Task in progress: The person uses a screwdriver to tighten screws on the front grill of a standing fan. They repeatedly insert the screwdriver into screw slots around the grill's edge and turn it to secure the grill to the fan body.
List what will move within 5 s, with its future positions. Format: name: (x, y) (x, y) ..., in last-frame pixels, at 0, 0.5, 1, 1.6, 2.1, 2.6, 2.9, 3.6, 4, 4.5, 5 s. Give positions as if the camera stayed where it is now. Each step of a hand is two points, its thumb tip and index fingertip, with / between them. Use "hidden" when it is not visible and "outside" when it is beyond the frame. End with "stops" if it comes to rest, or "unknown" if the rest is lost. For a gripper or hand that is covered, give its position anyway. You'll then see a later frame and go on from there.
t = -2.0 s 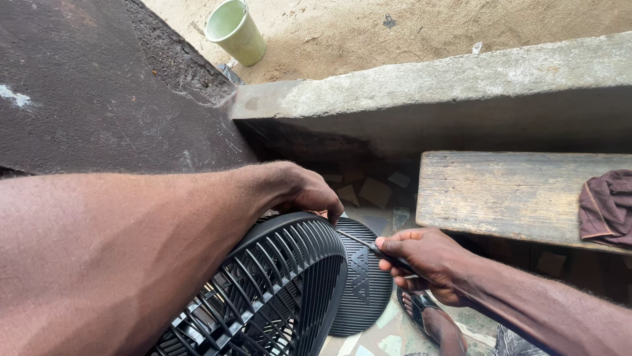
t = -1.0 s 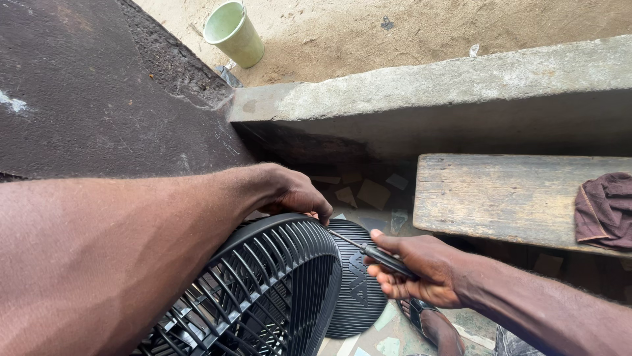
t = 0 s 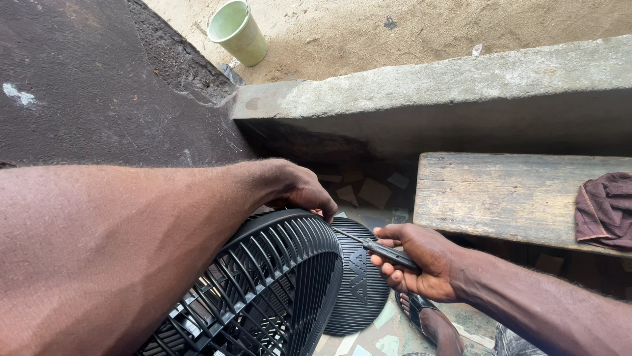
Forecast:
black-handled screwdriver: (377, 248) (379, 253) (381, 257) (383, 259) (381, 258) (382, 259) (382, 254) (383, 257) (385, 259) (385, 256) (395, 252)
left hand: (329, 216)/(319, 216) (333, 216)/(320, 215) (336, 225)/(327, 215) (334, 228)/(339, 234) (333, 228)/(335, 224) (334, 230)/(338, 225) (331, 228)/(336, 224) (337, 236)/(338, 232) (336, 235)/(336, 228) (334, 238)/(333, 233) (339, 248)/(332, 250)
right hand: (384, 235)/(382, 249) (375, 233)/(375, 256) (376, 235)/(376, 255) (386, 245)/(374, 265) (381, 248)/(372, 261) (383, 245)/(376, 260) (375, 248)/(377, 252) (387, 240)/(382, 258) (377, 247)/(383, 257) (378, 254)/(381, 253) (393, 250)/(394, 253)

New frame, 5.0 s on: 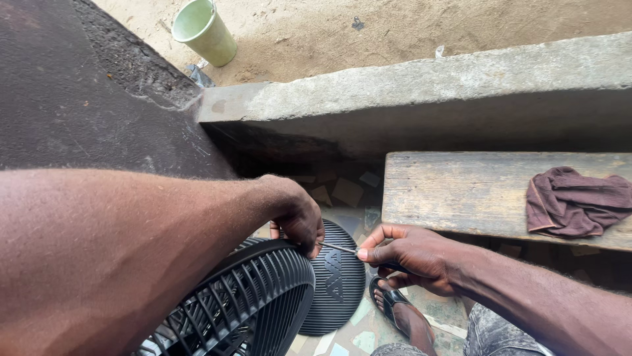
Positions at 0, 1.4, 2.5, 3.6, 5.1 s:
black-handled screwdriver: (365, 255) (631, 201) outside outside (535, 322)
small metal screw: hidden (578, 197) outside outside hidden
left hand: (311, 255)/(305, 256) (591, 217)/(584, 196) outside outside outside
right hand: (363, 254)/(365, 256) (594, 213)/(590, 218) outside outside (537, 351)/(541, 346)

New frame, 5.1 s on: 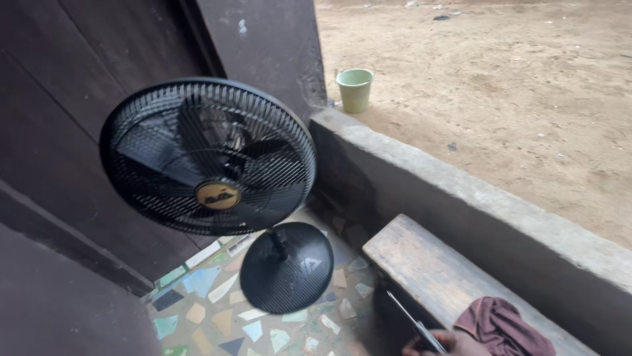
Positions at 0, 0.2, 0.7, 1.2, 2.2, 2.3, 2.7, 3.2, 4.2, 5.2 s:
black-handled screwdriver: (423, 331) (361, 305) (262, 245) (172, 182) (146, 185) (144, 184) (154, 191) stops
left hand: (301, 336)/(301, 339) (273, 331)/(274, 334) (177, 266)/(181, 264) (92, 203)/(96, 202) (116, 157)/(120, 154) (116, 158)/(121, 154) (115, 161)/(122, 155) (119, 157)/(127, 155) (125, 157)/(130, 158) (121, 154)/(128, 157)
right hand: (408, 347)/(415, 354) (344, 315)/(358, 334) (239, 255)/(260, 269) (167, 190)/(166, 194) (141, 183)/(155, 192) (136, 182)/(149, 191) (148, 193)/(157, 199) (144, 190)/(156, 196) (137, 189)/(155, 188) (142, 193)/(159, 187)

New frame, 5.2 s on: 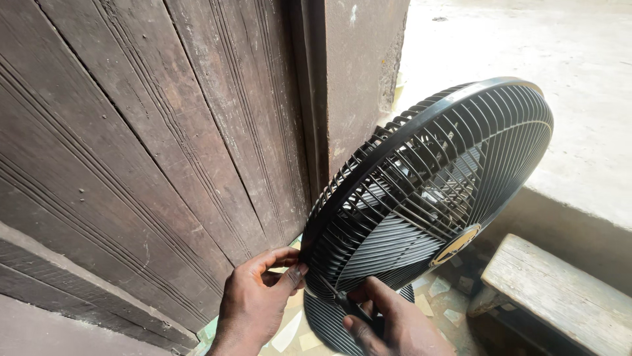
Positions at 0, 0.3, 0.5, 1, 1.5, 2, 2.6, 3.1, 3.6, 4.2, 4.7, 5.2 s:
black-handled screwdriver: (348, 304) (348, 302) (346, 299) (352, 304) (347, 300) (345, 308) (352, 314) (347, 302) (349, 292) (350, 289) (348, 289) (347, 284)
left hand: (307, 262)/(301, 257) (306, 262)/(304, 257) (306, 262)/(307, 257) (307, 265)/(309, 257) (306, 256)/(304, 253) (306, 253)/(306, 256) (307, 255)/(307, 256) (310, 251)/(310, 252) (309, 250)/(307, 249) (309, 252)/(309, 249) (303, 255)/(303, 251) (304, 246)/(302, 242)
right hand: (348, 321)/(351, 299) (351, 287)/(351, 303) (342, 298)/(352, 306) (351, 284)/(352, 300) (349, 286)/(344, 313) (341, 291)/(340, 307) (341, 300)/(342, 309) (348, 290)/(342, 303) (344, 290)/(348, 291) (338, 286)/(349, 288) (344, 275)/(343, 288) (349, 271)/(343, 292)

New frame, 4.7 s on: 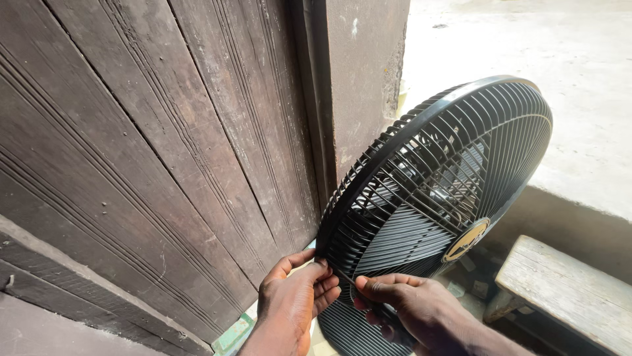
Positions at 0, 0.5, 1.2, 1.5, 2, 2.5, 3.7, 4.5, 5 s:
black-handled screwdriver: (365, 295) (363, 290) (365, 289) (364, 294) (364, 292) (366, 299) (360, 297) (365, 294) (360, 308)
right hand: (361, 280)/(361, 293) (365, 277)/(359, 297) (357, 283)/(367, 295) (372, 279)/(361, 298) (370, 279)/(358, 300) (367, 280)/(365, 297) (357, 304)/(362, 294) (360, 291)/(374, 289) (358, 287)/(356, 307)

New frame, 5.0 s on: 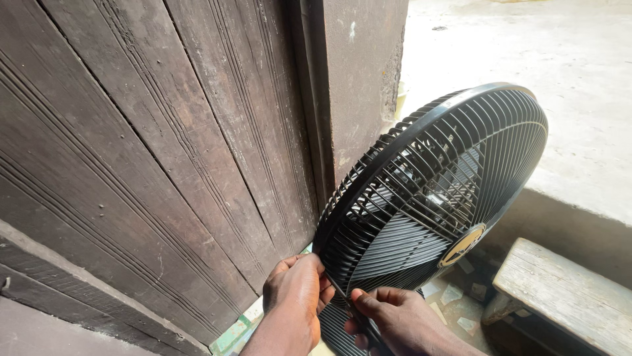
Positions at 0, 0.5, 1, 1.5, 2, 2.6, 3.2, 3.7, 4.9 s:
black-handled screwdriver: (357, 311) (362, 302) (366, 302) (367, 308) (369, 299) (371, 301) (364, 304) (357, 301) (380, 306)
left hand: (318, 265)/(315, 259) (321, 268)/(318, 256) (322, 265)/(316, 254) (323, 260)/(319, 269) (323, 261)/(324, 268) (318, 260)/(320, 267) (320, 271)/(332, 278) (320, 259)/(325, 267) (302, 278)/(318, 289)
right hand: (354, 290)/(353, 311) (351, 301)/(365, 304) (354, 311)/(369, 307) (355, 303)/(369, 302) (354, 305)/(368, 300) (353, 310)/(361, 291) (353, 312)/(361, 293) (349, 285)/(351, 303) (363, 334)/(369, 319)

